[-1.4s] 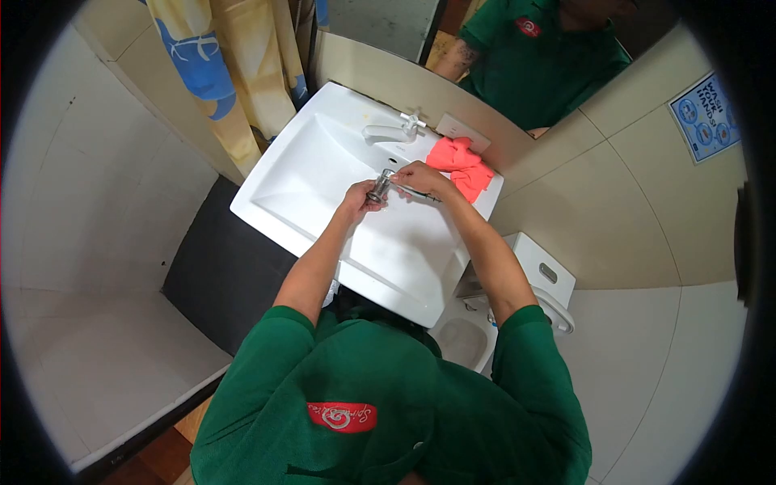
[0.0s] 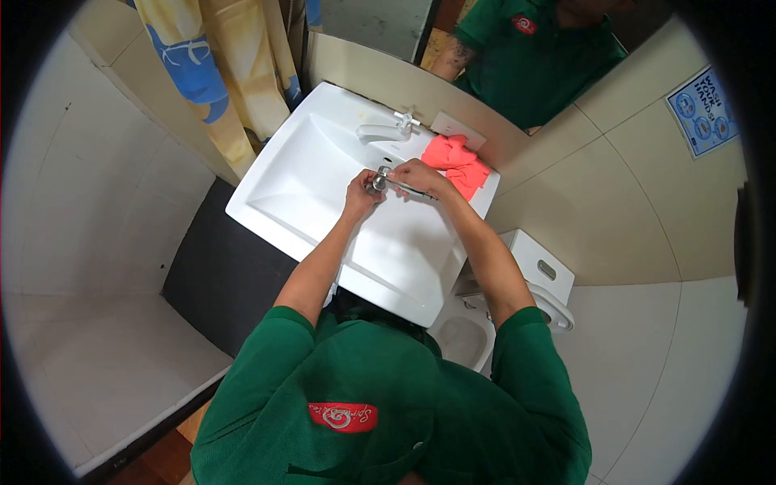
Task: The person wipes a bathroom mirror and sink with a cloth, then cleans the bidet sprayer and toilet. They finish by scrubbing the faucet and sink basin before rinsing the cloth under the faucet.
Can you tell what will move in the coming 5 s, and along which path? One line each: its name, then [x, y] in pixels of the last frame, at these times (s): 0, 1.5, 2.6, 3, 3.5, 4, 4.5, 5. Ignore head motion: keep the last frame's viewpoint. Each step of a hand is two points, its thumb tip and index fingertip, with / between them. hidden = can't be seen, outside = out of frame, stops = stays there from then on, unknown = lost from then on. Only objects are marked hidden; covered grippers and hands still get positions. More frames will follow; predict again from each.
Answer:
chrome bidet sprayer with hose: [400, 184] [414, 202] [416, 206] [418, 208] [420, 209] [422, 210] [417, 206] [414, 207]
round chrome sprayer nozzle: [373, 187] [385, 192] stops
red handheld device: hidden hidden [520, 366] [498, 441] [556, 419] [545, 423] [566, 440] [586, 453]
left hand: [386, 197]/[379, 180] [395, 201]/[399, 190] [394, 205]/[399, 194] stops
right hand: [387, 176]/[393, 188] [419, 369]/[426, 341] [490, 367]/[546, 335] [507, 400]/[528, 385] [520, 412]/[576, 400] [504, 415]/[562, 411] [545, 438]/[587, 426] [571, 458]/[598, 454]

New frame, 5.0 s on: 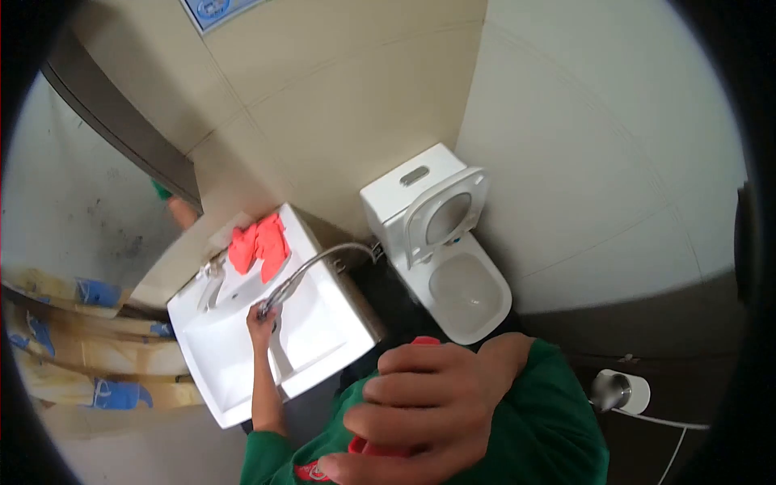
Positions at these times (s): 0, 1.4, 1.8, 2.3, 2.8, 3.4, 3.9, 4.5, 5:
red handheld device: [386, 434] [461, 382] [452, 318] [483, 359] [475, 345] [482, 356] [462, 342] [493, 343] [552, 276]
right hand: [371, 449]/[342, 453] [435, 425]/[425, 415] [471, 292]/[444, 307] [485, 373]/[466, 346] [473, 345]/[461, 334] [473, 365]/[469, 345] [455, 356]/[460, 341] [490, 347]/[482, 339] [562, 317]/[481, 293]

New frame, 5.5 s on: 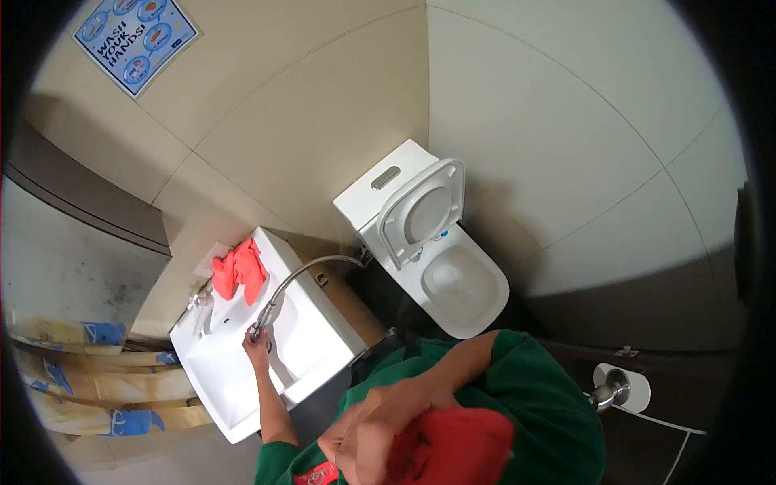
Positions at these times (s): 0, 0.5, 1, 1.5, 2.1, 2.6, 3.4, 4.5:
chrome bidet sprayer with hose: [267, 315] [268, 314] [268, 314] [262, 317] [259, 316] [263, 318] [262, 318] [247, 328]
red handheld device: [451, 447] [400, 472] [391, 464] [426, 291] [469, 358] [445, 350] [402, 352] [402, 352]
left hand: [266, 330]/[257, 323] [265, 331]/[257, 325] [266, 330]/[257, 325] [264, 330]/[258, 325] [263, 330]/[257, 325] [265, 331]/[257, 325] [261, 330]/[252, 325] [237, 332]/[243, 329]
right hand: [516, 456]/outside [488, 464]/outside [476, 469]/outside [443, 289]/[411, 274] [475, 373]/[463, 353] [448, 358]/[452, 346] [375, 329]/[387, 318] [238, 336]/[247, 333]

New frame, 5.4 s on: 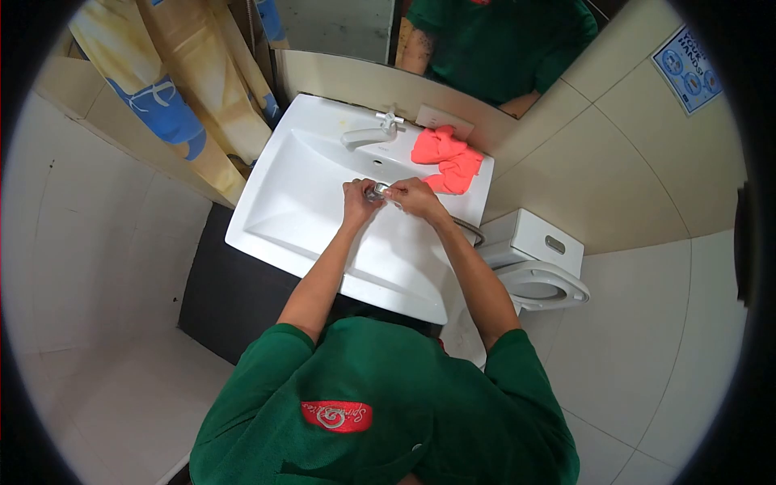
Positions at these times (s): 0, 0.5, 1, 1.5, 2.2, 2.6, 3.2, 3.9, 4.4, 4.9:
chrome bidet sprayer with hose: [389, 193] [391, 189] [393, 188] [392, 191] [394, 188] [396, 188] [412, 185] [522, 298] [502, 347] [529, 316]
round chrome sprayer nozzle: [372, 195] [372, 194] [376, 194] [376, 198] [373, 192] [376, 192] [368, 190] [349, 180] hidden hidden
left hand: [383, 203]/[375, 189] [386, 200]/[383, 190] [372, 181]/[379, 182] [374, 185]/[382, 184] [384, 202]/[383, 182] [385, 202]/[383, 181] [358, 183]/[372, 182] [365, 184]/[352, 184] [376, 202]/[379, 189] [381, 203]/[385, 185]
right hand: [384, 194]/[391, 199] [388, 188]/[393, 192] [389, 188]/[396, 192] [389, 189]/[394, 191] [391, 186]/[399, 189] [392, 187]/[399, 191] [412, 188]/[411, 191] [507, 298]/[511, 295] [499, 347]/[506, 343] [520, 318]/[528, 307]

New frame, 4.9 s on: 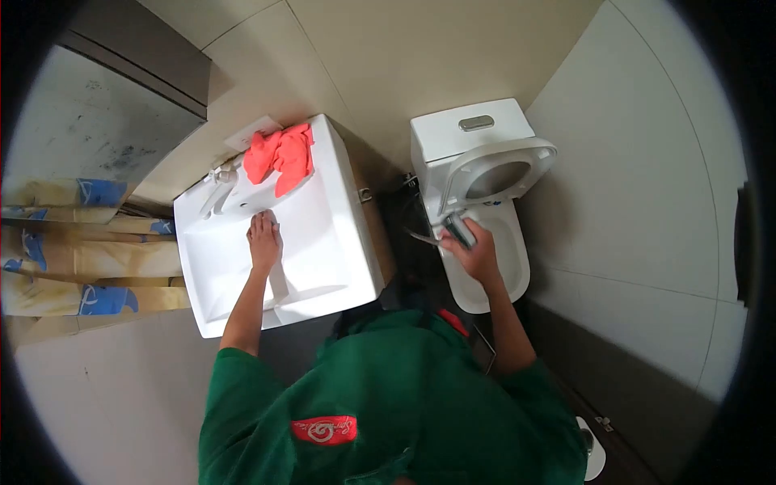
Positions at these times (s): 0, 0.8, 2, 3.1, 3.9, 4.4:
chrome bidet sprayer with hose: [460, 232] [372, 166] [345, 185] hidden hidden hidden
coral pink cloth: [280, 156] [280, 156] [247, 235] [257, 234] [248, 231] [244, 238]
left hand: [275, 227]/[267, 212] [287, 233]/[263, 219] [230, 232]/[226, 227] [231, 217]/[231, 215] [208, 220]/[214, 209] [213, 226]/[216, 221]
right hand: [439, 246]/[445, 226] [358, 172]/[368, 166] [200, 192]/[205, 175] [206, 191]/[213, 187] [205, 192]/[210, 188] [239, 192]/[239, 172]

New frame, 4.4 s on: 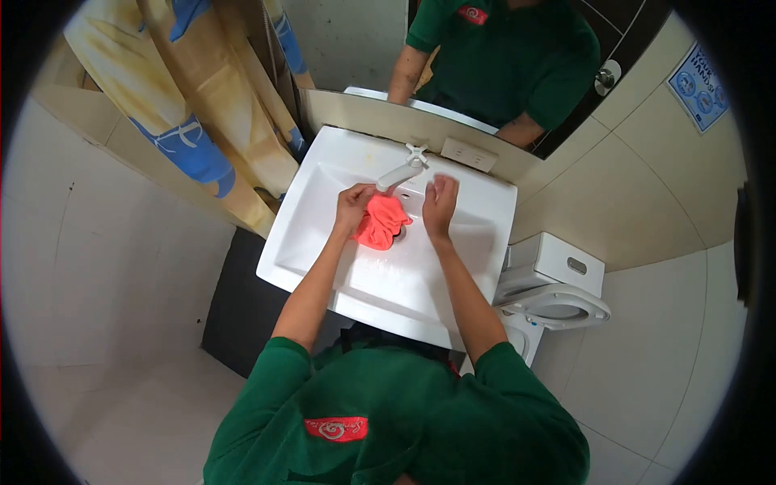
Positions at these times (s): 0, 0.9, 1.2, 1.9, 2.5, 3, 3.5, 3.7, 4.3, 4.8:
coral pink cloth: [382, 222] [343, 218] [360, 271] [351, 274] [456, 233] [364, 249] [455, 275] [450, 265] [405, 279] [333, 186]
left hand: [374, 192]/[377, 189] [331, 225]/[332, 212] [329, 284]/[330, 280] [306, 252]/[303, 250] [304, 254]/[300, 254] [302, 252]/[299, 256] [301, 253]/[299, 258] [302, 253]/[298, 258] [291, 251]/[288, 248] [289, 250]/[286, 247]
right hand: [424, 187]/[436, 173] [337, 234]/[347, 201] [369, 289]/[354, 279] [357, 285]/[340, 272] [466, 249]/[465, 246] [372, 267]/[371, 258] [455, 294]/[446, 278] [442, 266]/[446, 257] [392, 293]/[387, 274] [333, 197]/[324, 181]

